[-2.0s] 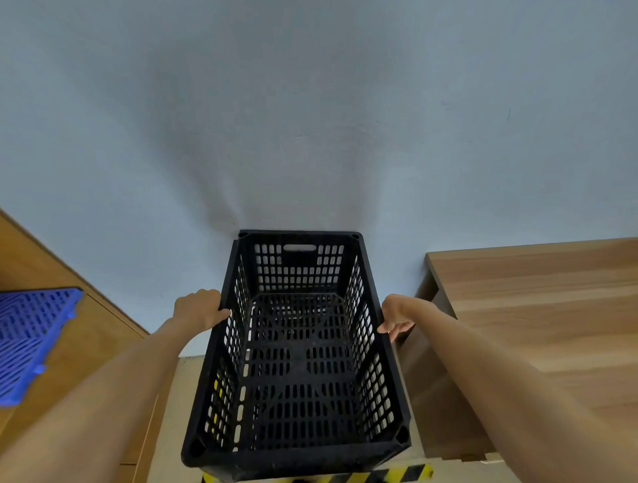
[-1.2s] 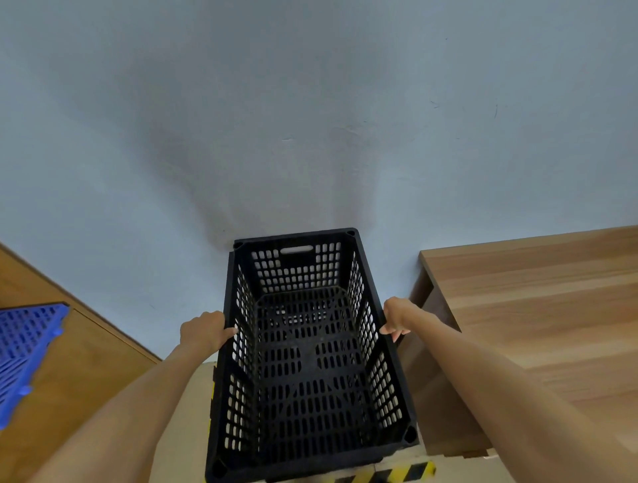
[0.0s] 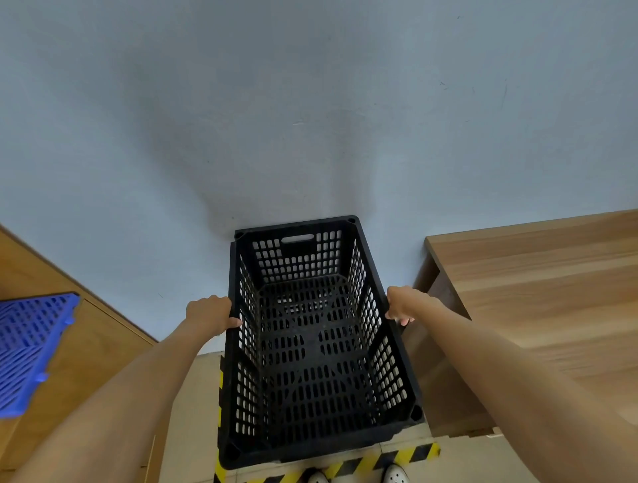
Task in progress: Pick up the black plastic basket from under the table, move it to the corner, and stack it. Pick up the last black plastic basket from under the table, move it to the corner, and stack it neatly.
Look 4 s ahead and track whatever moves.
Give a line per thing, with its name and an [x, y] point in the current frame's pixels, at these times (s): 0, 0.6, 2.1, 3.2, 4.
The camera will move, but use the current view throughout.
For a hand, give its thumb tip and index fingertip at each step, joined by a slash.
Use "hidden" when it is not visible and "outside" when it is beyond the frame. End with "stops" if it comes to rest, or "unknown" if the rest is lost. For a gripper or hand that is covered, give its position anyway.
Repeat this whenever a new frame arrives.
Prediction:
left hand: [241, 317]/[219, 320] [284, 296]/[277, 289] outside unknown
right hand: [389, 314]/[392, 306] [402, 307]/[403, 300] unknown

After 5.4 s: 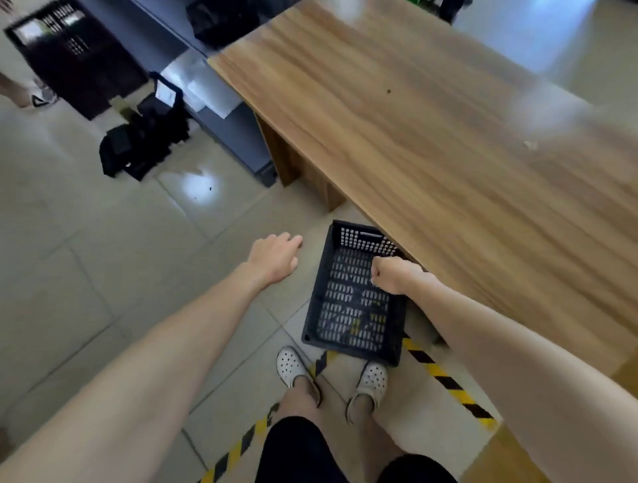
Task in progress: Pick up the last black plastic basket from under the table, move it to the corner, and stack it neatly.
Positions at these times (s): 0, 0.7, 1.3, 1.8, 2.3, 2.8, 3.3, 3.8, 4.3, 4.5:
black plastic basket: [357, 294] [357, 294] [362, 291] [360, 298] [308, 313] [226, 322] [174, 311] [142, 344] [82, 478] outside
left hand: [294, 254]/[296, 241] [324, 281]/[318, 265] [328, 296]/[312, 281] [326, 287]/[313, 294] [259, 294]/[252, 310] [140, 334]/[133, 347] [16, 352]/[3, 364] outside outside outside
right hand: [376, 274]/[378, 276] [394, 299]/[401, 291] [393, 308]/[405, 306] [393, 292]/[398, 296] [352, 285]/[353, 289] [269, 273]/[272, 277] [177, 234]/[187, 235] [111, 231]/[126, 237] outside/[5, 363] outside

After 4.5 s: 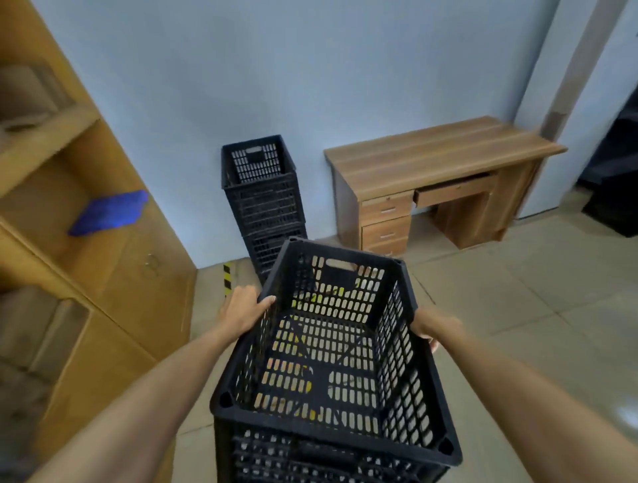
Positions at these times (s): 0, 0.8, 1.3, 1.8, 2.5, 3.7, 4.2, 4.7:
black plastic basket: [329, 364] [269, 255] [263, 188] [252, 144] [246, 130] [248, 128] [248, 126] [252, 120]
left hand: [274, 297]/[256, 309] [205, 198]/[196, 217] [187, 117]/[181, 143] [180, 95]/[179, 109] [186, 110]/[191, 106] [207, 109]/[194, 103] [214, 106]/[195, 104] [266, 85]/[252, 97]
right hand: [417, 323]/[419, 331] [329, 212]/[336, 220] [311, 130]/[317, 141] [291, 93]/[298, 97] [278, 92]/[283, 96] [276, 94]/[281, 90] [275, 93]/[279, 93] [275, 87]/[281, 90]

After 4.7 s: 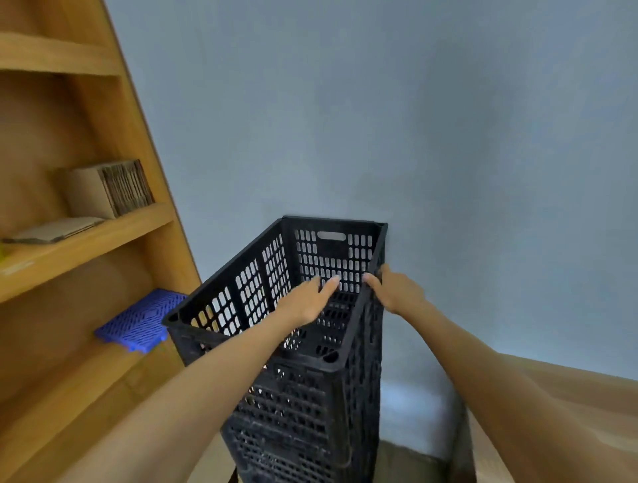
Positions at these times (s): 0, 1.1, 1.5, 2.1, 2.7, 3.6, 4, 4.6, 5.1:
black plastic basket: [294, 448] [333, 428] [338, 408] [347, 405] [346, 405] [348, 429] [349, 431] [343, 433] [336, 444]
black plastic basket: [294, 324] [306, 315] [321, 315] [332, 308] [331, 308] [338, 322] [336, 323] [332, 322] [318, 336]
stack of two black plastic baskets: hidden outside [361, 476] [374, 470] [372, 474] outside outside outside outside
left hand: [337, 277]/[316, 276] [372, 289]/[351, 325] [341, 321]/[341, 301] [343, 329]/[350, 283] [338, 328]/[349, 281] [318, 315]/[301, 358] [291, 340]/[288, 339] [275, 356]/[282, 342] [237, 372]/[253, 353]
right hand: [366, 273]/[385, 272] [379, 265]/[369, 243] [380, 278]/[369, 254] [369, 275]/[357, 257] [369, 275]/[366, 259] [358, 304]/[367, 286] [355, 287]/[348, 284] [357, 297]/[369, 292] [342, 315]/[367, 312]

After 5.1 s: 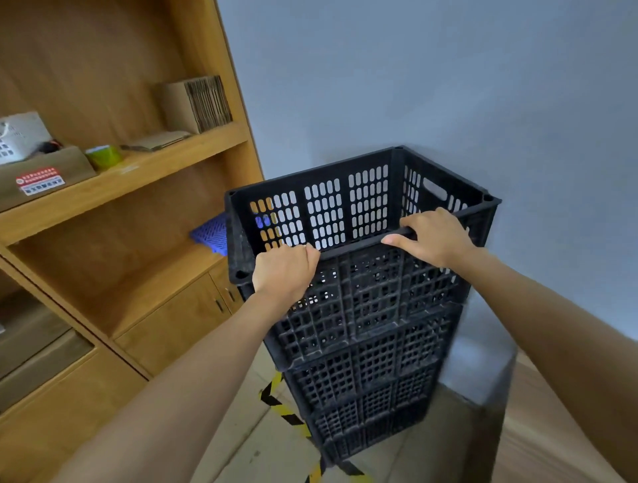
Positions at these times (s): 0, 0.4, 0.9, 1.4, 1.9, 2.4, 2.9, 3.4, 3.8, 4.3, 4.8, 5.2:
black plastic basket: [369, 359] [346, 378] [350, 388] [347, 377] [307, 374] [278, 343] [273, 332] [257, 315] [255, 316] [274, 320] [271, 310] [264, 273]
black plastic basket: [357, 254] [336, 263] [338, 265] [337, 262] [318, 262] [300, 246] [296, 236] [287, 228] [286, 231] [306, 234] [297, 223] [294, 199]
stack of two black plastic baskets: [371, 418] [346, 436] [352, 446] [346, 435] [294, 426] [267, 387] [263, 371] [237, 351] [233, 351] [251, 356] [256, 348] [250, 301]
left hand: [280, 271]/[296, 259] [252, 255]/[263, 247] [277, 258]/[280, 270] [278, 255]/[279, 268] [274, 236]/[266, 266] [259, 216]/[249, 240] [257, 207]/[250, 231] [273, 213]/[266, 219] [273, 222]/[269, 223] [303, 227]/[307, 219] [282, 208]/[279, 212] [276, 180]/[290, 172]
right hand: [383, 236]/[413, 240] [344, 254]/[388, 266] [343, 267]/[391, 270] [348, 259]/[395, 266] [331, 254]/[374, 265] [296, 240]/[339, 257] [294, 240]/[331, 240] [298, 235]/[337, 233] [303, 240]/[344, 243] [338, 239]/[377, 226] [305, 230]/[342, 225] [294, 205]/[325, 201]

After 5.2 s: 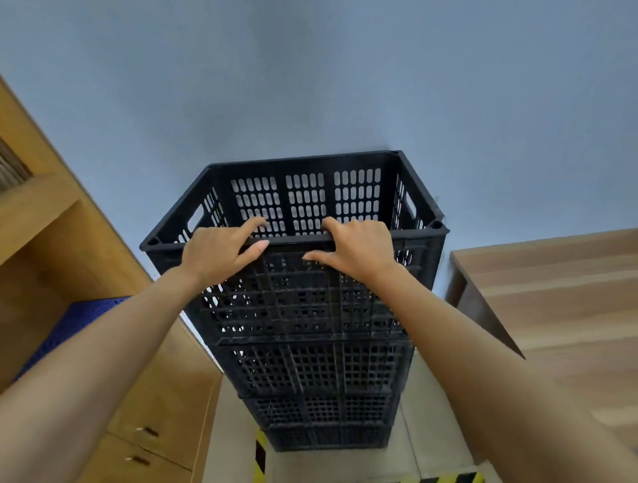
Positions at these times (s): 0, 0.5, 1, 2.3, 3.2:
black plastic basket: [317, 367] [297, 360] [320, 353] [315, 392] [309, 398]
black plastic basket: [299, 247] [294, 242] [307, 237] [305, 258] [301, 261]
stack of two black plastic baskets: [325, 420] [296, 414] [324, 402] [317, 461] [309, 473]
left hand: [265, 233]/[260, 215] [261, 232]/[253, 217] [279, 227]/[265, 232] [283, 254]/[268, 255] [282, 243]/[284, 245]
right hand: [303, 256]/[335, 234] [299, 245]/[336, 233] [316, 241]/[346, 226] [327, 260]/[355, 246] [342, 248]/[360, 243]

